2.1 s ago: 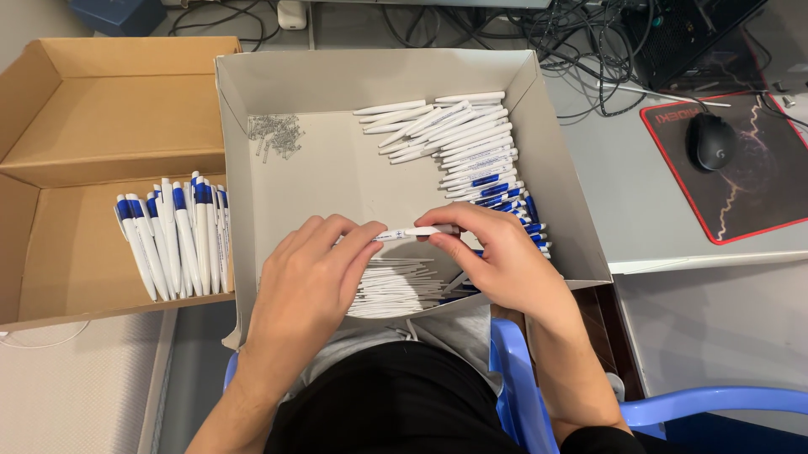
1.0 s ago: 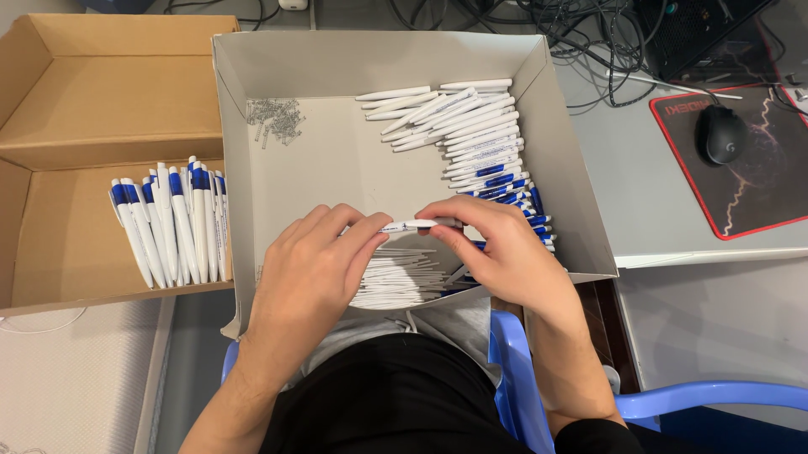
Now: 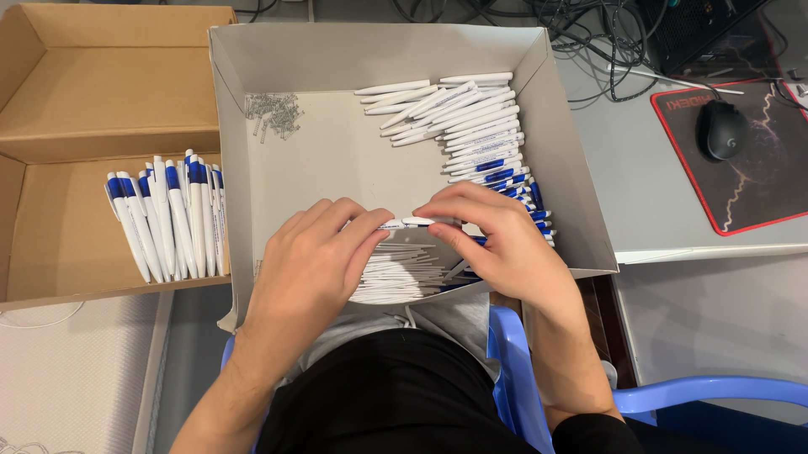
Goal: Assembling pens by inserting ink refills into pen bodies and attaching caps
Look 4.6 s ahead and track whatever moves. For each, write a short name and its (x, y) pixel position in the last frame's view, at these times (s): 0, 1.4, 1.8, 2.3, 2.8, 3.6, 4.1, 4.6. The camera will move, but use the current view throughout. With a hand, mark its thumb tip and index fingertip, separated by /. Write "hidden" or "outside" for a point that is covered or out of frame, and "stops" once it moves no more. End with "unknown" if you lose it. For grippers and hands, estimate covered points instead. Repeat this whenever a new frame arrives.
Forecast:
white pen with blue cap: (393, 224) (387, 233) (387, 236) (389, 235) (390, 235) (391, 236) (389, 239) (390, 244)
left hand: (381, 230)/(384, 220) (395, 238)/(396, 231) (405, 249)/(406, 220) (398, 241)/(400, 226) (399, 244)/(405, 220) (404, 247)/(404, 227) (403, 249)/(404, 232) (405, 253)/(408, 236)
right hand: (432, 225)/(415, 216) (427, 237)/(416, 219) (434, 227)/(428, 237) (431, 239)/(423, 226) (425, 245)/(419, 219) (432, 238)/(426, 231) (427, 242)/(422, 228) (436, 225)/(449, 268)

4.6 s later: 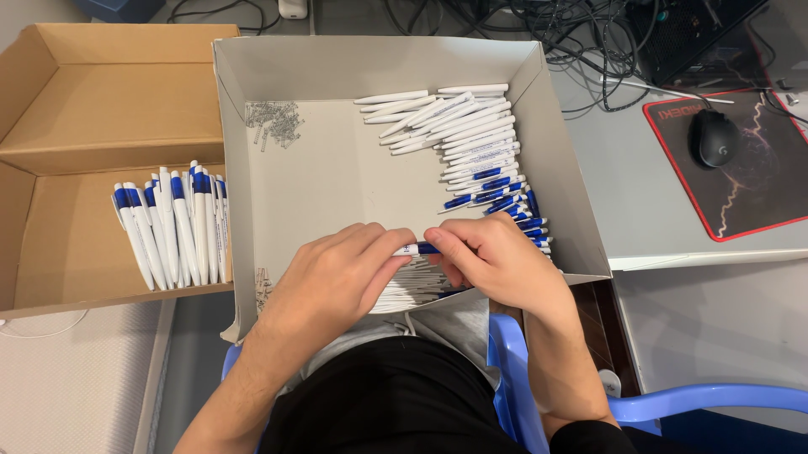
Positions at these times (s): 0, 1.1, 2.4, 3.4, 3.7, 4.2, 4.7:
white pen with blue cap: (389, 251) (391, 254) (387, 225) hidden hidden hidden hidden
left hand: (403, 260)/(406, 243) (409, 268)/(406, 237) (367, 247)/(377, 233) (195, 223)/(183, 227) (200, 223)/(170, 228) (350, 236)/(354, 228) (351, 248)/(348, 246)
right hand: (433, 232)/(446, 274) (425, 245)/(438, 268) (448, 226)/(429, 204) (432, 232)/(429, 236) (434, 231)/(429, 238) (437, 232)/(424, 230) (435, 230)/(423, 231)

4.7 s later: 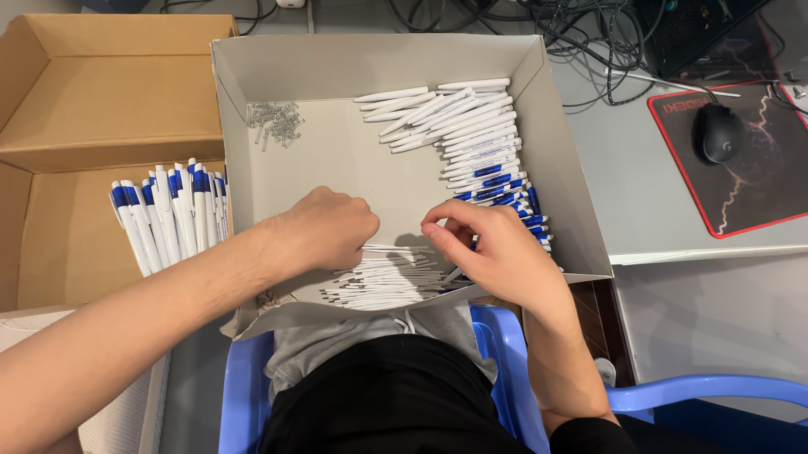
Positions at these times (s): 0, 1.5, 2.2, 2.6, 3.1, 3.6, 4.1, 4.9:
left hand: (350, 243)/(347, 241) (289, 165)/(286, 163) (280, 277)/(283, 277) (328, 154)/(325, 157) (275, 125)/(282, 121) (263, 112)/(269, 120) (268, 101)/(280, 101) (355, 243)/(363, 239)
right hand: (434, 229)/(422, 228) (444, 220)/(436, 227) (448, 229)/(432, 227) (448, 230)/(431, 228) (446, 223)/(441, 229) (444, 224)/(440, 232) (445, 224)/(439, 230) (456, 210)/(442, 212)

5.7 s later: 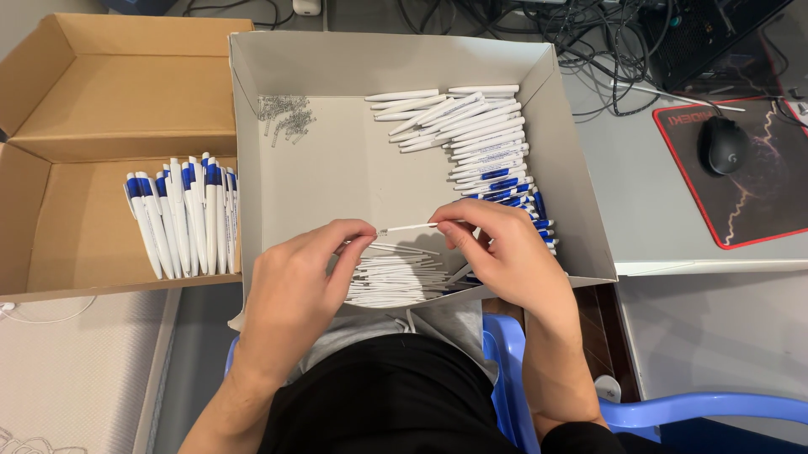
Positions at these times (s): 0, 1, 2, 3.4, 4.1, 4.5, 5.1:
thin white ink refill: (428, 226) (427, 229) (447, 224) (444, 208) (464, 186) (455, 200) (445, 206)
small metal spring: (380, 232) (381, 235) hidden (419, 200) (440, 176) (426, 198) (417, 206)
white pen barrel: hidden hidden hidden hidden (354, 144) (364, 213) (362, 218)
left hand: (364, 241)/(368, 236) (364, 241)/(369, 239) (388, 215)/(391, 240) (399, 98)/(390, 104) (340, 168)/(338, 151) (350, 228)/(360, 209) (340, 226)/(356, 216)
right hand: (443, 224)/(434, 229) (445, 226)/(433, 231) (461, 223)/(457, 244) (461, 209)/(458, 225) (480, 192)/(471, 202) (467, 203)/(455, 202) (459, 205)/(445, 209)

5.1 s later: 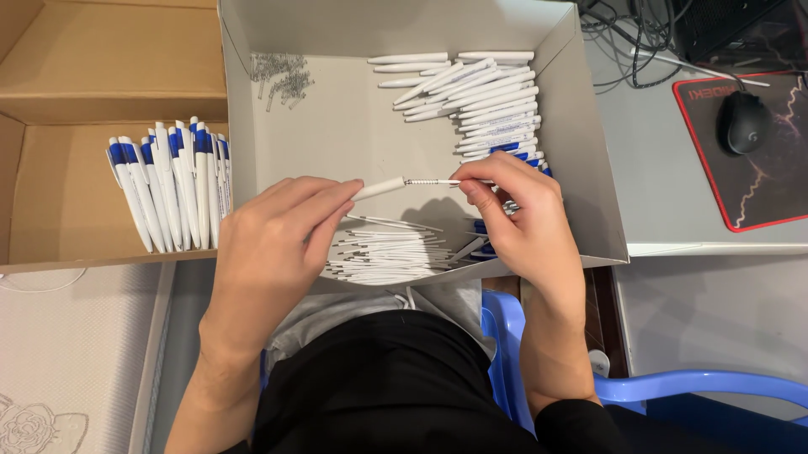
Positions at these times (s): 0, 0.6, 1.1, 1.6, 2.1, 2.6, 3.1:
thin white ink refill: (454, 182) (420, 203) hidden hidden hidden hidden hidden
white pen barrel: (366, 193) (376, 210) (371, 207) (337, 175) (332, 192) (312, 198) (250, 181)
blue pen cap with white clip: hidden hidden hidden (471, 177) (428, 185) (369, 195) (309, 163)
left hand: (343, 202)/(360, 191) (356, 221)/(370, 207) (365, 226)/(360, 209) (346, 201)/(350, 184) (341, 215)/(344, 212) (370, 227)/(325, 215) (300, 167)/(265, 195)
right hand: (469, 182)/(455, 185) (454, 206)/(424, 185) (467, 186)/(445, 160) (490, 171)/(485, 165) (465, 180)/(471, 177) (364, 211)/(358, 205) (328, 249)/(310, 238)

